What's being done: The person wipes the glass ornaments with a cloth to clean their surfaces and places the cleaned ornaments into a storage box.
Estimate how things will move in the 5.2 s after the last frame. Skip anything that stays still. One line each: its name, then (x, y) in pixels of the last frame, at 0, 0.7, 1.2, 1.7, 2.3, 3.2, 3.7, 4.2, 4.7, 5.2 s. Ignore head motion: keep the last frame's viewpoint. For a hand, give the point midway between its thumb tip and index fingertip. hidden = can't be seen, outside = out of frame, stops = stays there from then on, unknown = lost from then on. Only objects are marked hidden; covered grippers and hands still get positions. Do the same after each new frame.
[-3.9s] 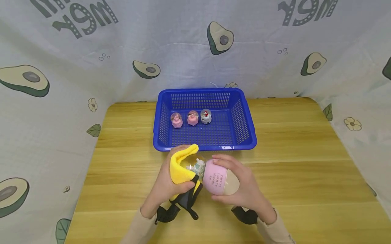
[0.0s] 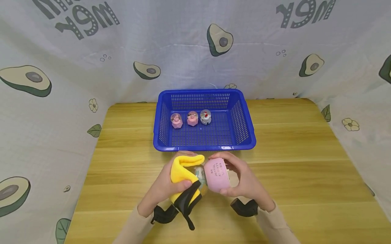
large snow globe with pink base: (206, 176) (205, 170) (206, 165) (205, 166) (196, 158) (204, 164) (206, 171) (207, 180) (211, 161) (208, 155)
yellow cloth with black trim: (185, 178) (184, 172) (182, 171) (180, 167) (174, 163) (183, 160) (185, 168) (184, 173) (183, 167) (190, 165)
left hand: (201, 169) (202, 173) (197, 167) (195, 161) (181, 156) (203, 167) (203, 159) (201, 164) (192, 161) (199, 159)
right hand: (222, 175) (222, 159) (224, 159) (223, 161) (217, 166) (222, 167) (218, 174) (219, 181) (235, 155) (232, 153)

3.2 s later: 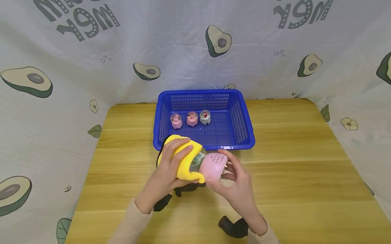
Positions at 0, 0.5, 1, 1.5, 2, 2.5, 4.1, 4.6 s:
large snow globe with pink base: (203, 163) (204, 169) (206, 178) (210, 160) (207, 154) (202, 160) (216, 154) (211, 152)
yellow cloth with black trim: (181, 159) (184, 167) (183, 172) (182, 166) (189, 164) (180, 162) (173, 158) (185, 160)
left hand: (201, 166) (202, 158) (200, 163) (191, 160) (198, 158) (190, 154) (170, 158) (195, 153)
right hand: (220, 166) (216, 172) (218, 179) (234, 154) (231, 152) (220, 166) (215, 159) (226, 150)

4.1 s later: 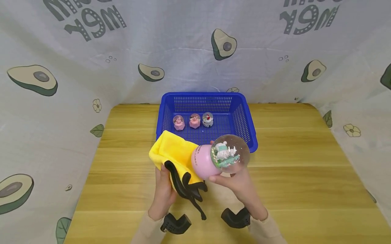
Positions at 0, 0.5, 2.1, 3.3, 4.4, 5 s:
large snow globe with pink base: (221, 157) (215, 155) (211, 170) (206, 170) (206, 153) (202, 157)
yellow cloth with black trim: (177, 160) (189, 162) (183, 166) (177, 168) (183, 163) (180, 163)
left hand: (175, 160) (200, 155) (204, 156) (191, 160) (195, 155) (190, 154)
right hand: (219, 162) (230, 154) (221, 174) (227, 174) (228, 158) (222, 169)

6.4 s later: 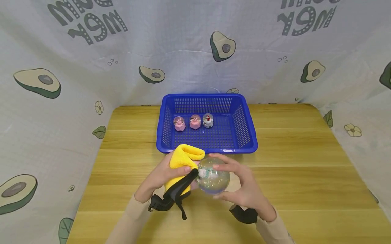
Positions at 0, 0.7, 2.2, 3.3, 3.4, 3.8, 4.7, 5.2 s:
large snow globe with pink base: (210, 174) (210, 161) (199, 154) (211, 166) (212, 165) (214, 158) (230, 125) (226, 126)
yellow cloth with black trim: (182, 169) (186, 165) (176, 162) (186, 171) (187, 174) (180, 172) (125, 188) (136, 193)
left hand: (202, 160) (204, 161) (185, 153) (200, 159) (202, 162) (191, 163) (135, 180) (158, 187)
right hand: (220, 183) (230, 157) (219, 166) (221, 165) (222, 163) (227, 152) (239, 117) (235, 118)

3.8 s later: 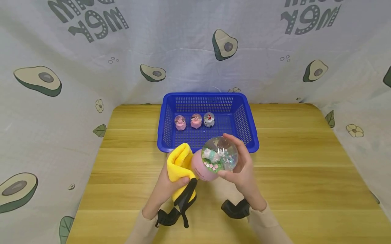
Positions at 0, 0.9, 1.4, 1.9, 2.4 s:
large snow globe with pink base: (216, 158) (231, 125) (227, 125) (226, 127) hidden
yellow cloth with black trim: (181, 171) (125, 187) (136, 192) stops
left hand: (192, 163) (136, 179) (158, 186) (163, 189) unknown
right hand: (229, 152) (241, 117) (237, 118) (235, 120) unknown

